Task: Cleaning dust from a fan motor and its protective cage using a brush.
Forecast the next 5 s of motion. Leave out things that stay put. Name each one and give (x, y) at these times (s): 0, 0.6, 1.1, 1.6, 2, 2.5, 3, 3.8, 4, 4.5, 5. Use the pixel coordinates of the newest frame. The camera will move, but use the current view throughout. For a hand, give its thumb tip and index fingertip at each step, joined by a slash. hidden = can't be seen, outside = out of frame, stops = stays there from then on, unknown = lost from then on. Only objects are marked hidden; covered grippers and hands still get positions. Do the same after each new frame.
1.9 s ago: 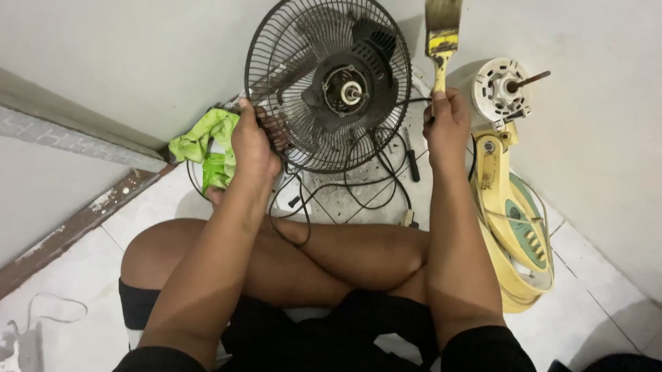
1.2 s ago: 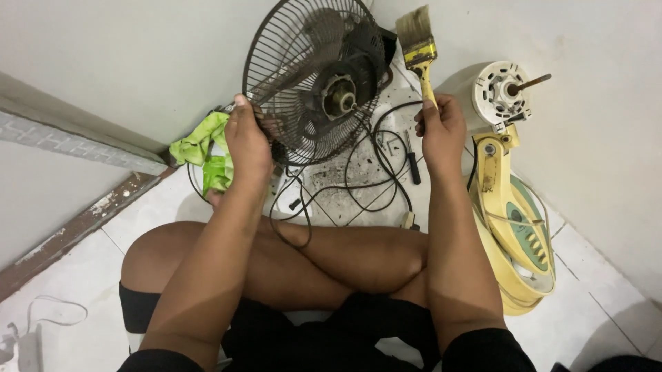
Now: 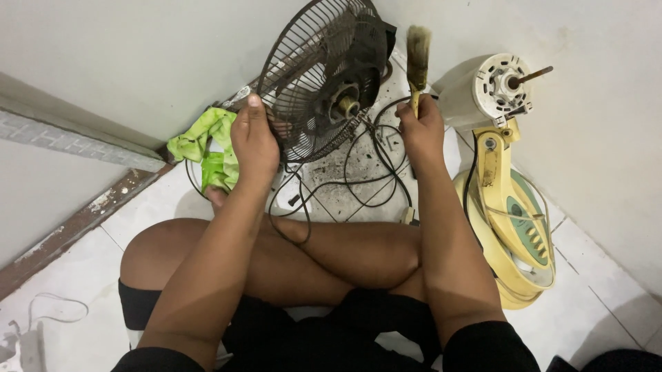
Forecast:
black wire fan cage with blades and rotor: (322, 81) (339, 91) (337, 84) (340, 84) (349, 87) (343, 87) (324, 90) (335, 109) stops
yellow paintbrush with blue tip: (416, 85) (414, 83) (419, 83) (426, 87) (429, 88) (428, 87) (398, 92) (393, 113) (394, 111) (393, 112) (385, 113)
left hand: (252, 100)/(276, 119) (269, 108)/(290, 127) (262, 105)/(281, 123) (262, 107)/(283, 123) (280, 102)/(296, 115) (272, 95)/(296, 116) (266, 99)/(277, 123) (288, 109)/(297, 135) (292, 109)/(299, 134) stops
right hand: (403, 104)/(405, 108) (391, 110)/(400, 101) (402, 109)/(404, 102) (405, 107)/(408, 103) (405, 107)/(409, 103) (401, 109)/(407, 104) (421, 124)/(420, 107) (417, 127)/(413, 120) (418, 123)/(413, 117) (420, 124)/(415, 118) (407, 124)/(402, 118)

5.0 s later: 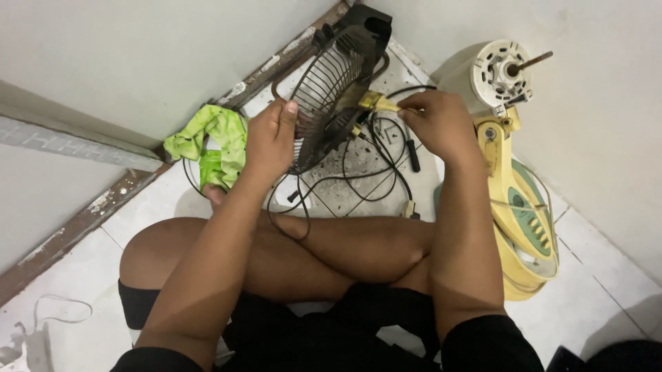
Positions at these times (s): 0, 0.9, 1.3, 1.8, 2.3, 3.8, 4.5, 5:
black wire fan cage with blades and rotor: (331, 99) (351, 108) (324, 100) (304, 107) (299, 107) (300, 108) (306, 109) (306, 109)
yellow paintbrush with blue tip: (383, 103) (397, 120) (368, 141) (337, 119) (340, 125) (342, 80) (367, 126) (341, 116)
left hand: (289, 99)/(294, 124) (317, 116)/(315, 141) (290, 107)/(300, 128) (276, 117)/(298, 128) (264, 112)/(282, 127) (269, 110)/(287, 122) (284, 120)/(296, 127) (283, 121)/(295, 137)
right hand: (406, 114)/(400, 108) (421, 129)/(415, 123) (398, 152)/(390, 140) (352, 165)/(347, 127) (365, 169)/(358, 145) (360, 117)/(364, 104) (403, 145)/(389, 135) (375, 143)/(362, 132)

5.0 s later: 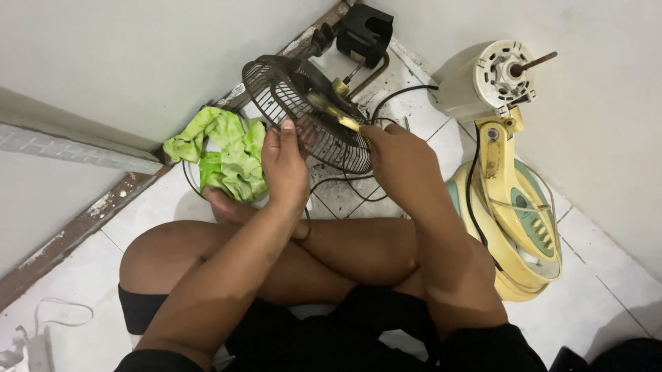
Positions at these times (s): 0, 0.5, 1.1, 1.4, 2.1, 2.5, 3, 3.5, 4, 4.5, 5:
black wire fan cage with blades and rotor: (308, 112) (311, 112) (306, 111) (306, 108) (324, 106) (308, 108) (318, 111) (316, 111) (307, 109) stops
yellow paintbrush with blue tip: (343, 119) (373, 131) (391, 122) (376, 128) (356, 67) (355, 115) (356, 98) (366, 145) (359, 148) (404, 105) (353, 135)
left hand: (285, 123)/(297, 140) (286, 124)/(297, 142) (277, 112)/(284, 134) (272, 108)/(283, 126) (303, 124)/(308, 146) (275, 113)/(284, 134) (305, 123)/(305, 147) (294, 122)/(299, 143) (282, 120)/(287, 141) (270, 111)/(280, 131) (279, 115)/(285, 135)
right hand: (377, 146)/(364, 134) (406, 150)/(392, 141) (425, 138)/(413, 128) (405, 142)/(394, 130) (361, 114)/(369, 108) (368, 140)/(371, 132) (387, 145)/(386, 116) (396, 175)/(383, 161) (387, 175)/(374, 161) (405, 116)/(410, 110) (352, 151)/(357, 143)

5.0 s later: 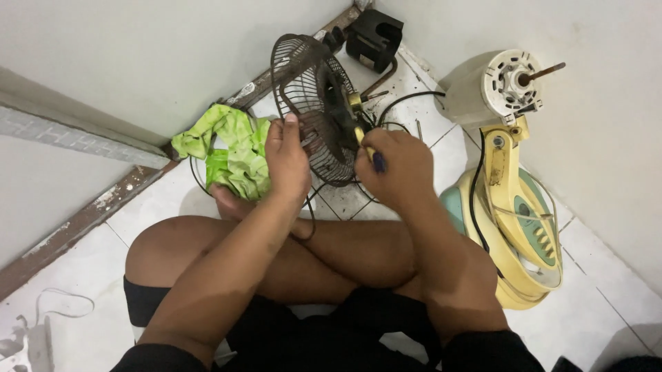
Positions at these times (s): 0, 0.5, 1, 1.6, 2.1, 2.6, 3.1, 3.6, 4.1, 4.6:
black wire fan cage with blades and rotor: (318, 109) (316, 107) (308, 105) (303, 108) (300, 111) (308, 107) (350, 92) (360, 92) (358, 89) (353, 84)
yellow paintbrush with blue tip: (361, 137) (356, 153) (328, 135) (400, 124) (420, 93) (435, 87) (449, 99) (440, 88) (410, 95) (431, 91)
left hand: (288, 115)/(293, 135) (279, 111)/(290, 124) (258, 109)/(267, 119) (254, 96)/(248, 106) (274, 94)/(254, 98) (276, 100)/(267, 100) (280, 105)/(276, 99) (280, 103)/(294, 93) (319, 111)/(315, 103) (288, 104)/(296, 99)
right hand: (360, 154)/(365, 146) (356, 169)/(363, 160) (332, 161)/(329, 145) (406, 131)/(401, 121) (473, 93)/(445, 90) (463, 94)/(456, 92) (456, 95)/(456, 93) (444, 105)/(456, 98) (393, 127)/(409, 124) (420, 112)/(432, 106)

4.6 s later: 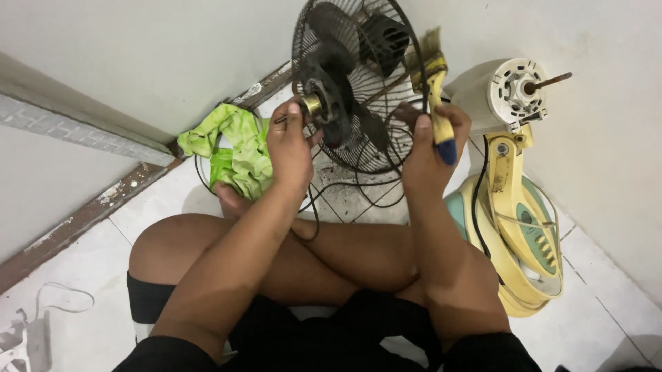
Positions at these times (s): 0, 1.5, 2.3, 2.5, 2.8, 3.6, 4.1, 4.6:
black wire fan cage with blades and rotor: (358, 85) (370, 83) (368, 108) (368, 114) (371, 131) (363, 116) (363, 111) (364, 111)
yellow paintbrush with blue tip: (435, 93) (388, 111) (431, 127) (436, 121) (437, 113) (426, 129) (429, 138) (426, 130)
left hand: (292, 103)/(300, 98) (306, 108)/(314, 93) (326, 117)/(334, 106) (333, 121)/(338, 110) (339, 129)/(344, 122) (330, 121)/(335, 114) (326, 121)/(333, 111) (325, 119)/(332, 110)
right hand: (424, 113)/(436, 108) (399, 142)/(399, 133) (443, 116)/(438, 113) (445, 113)/(440, 111) (455, 108)/(446, 103) (436, 125)/(433, 125) stops

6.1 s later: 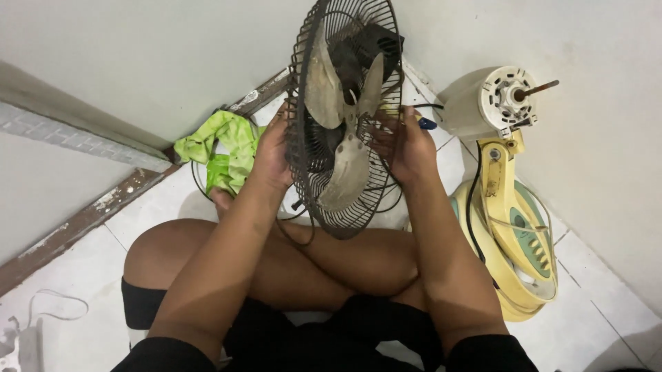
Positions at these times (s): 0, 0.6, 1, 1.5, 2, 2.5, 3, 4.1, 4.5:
black wire fan cage with blades and rotor: (344, 112) (360, 86) (372, 85) (364, 90) (366, 88) (357, 91) (344, 106) (332, 125) (319, 128)
yellow paintbrush with blue tip: (422, 122) (467, 105) (482, 106) (470, 109) (471, 108) (462, 107) (448, 109) (482, 104) (377, 127)
left hand: (291, 110)/(305, 104) (269, 101)/(304, 97) (286, 96)/(252, 50) (317, 117)/(246, 56) (312, 106)/(264, 64) (299, 106)/(267, 98) (284, 106)/(283, 97) (293, 108)/(296, 98) (294, 116)/(296, 106)
right hand: (414, 108)/(394, 110) (462, 101)/(473, 101) (472, 110)/(485, 106) (459, 115)/(473, 108) (458, 113)/(473, 108) (454, 108)/(463, 107) (437, 113)/(452, 112) (463, 116)/(480, 116) (381, 144)/(380, 126)

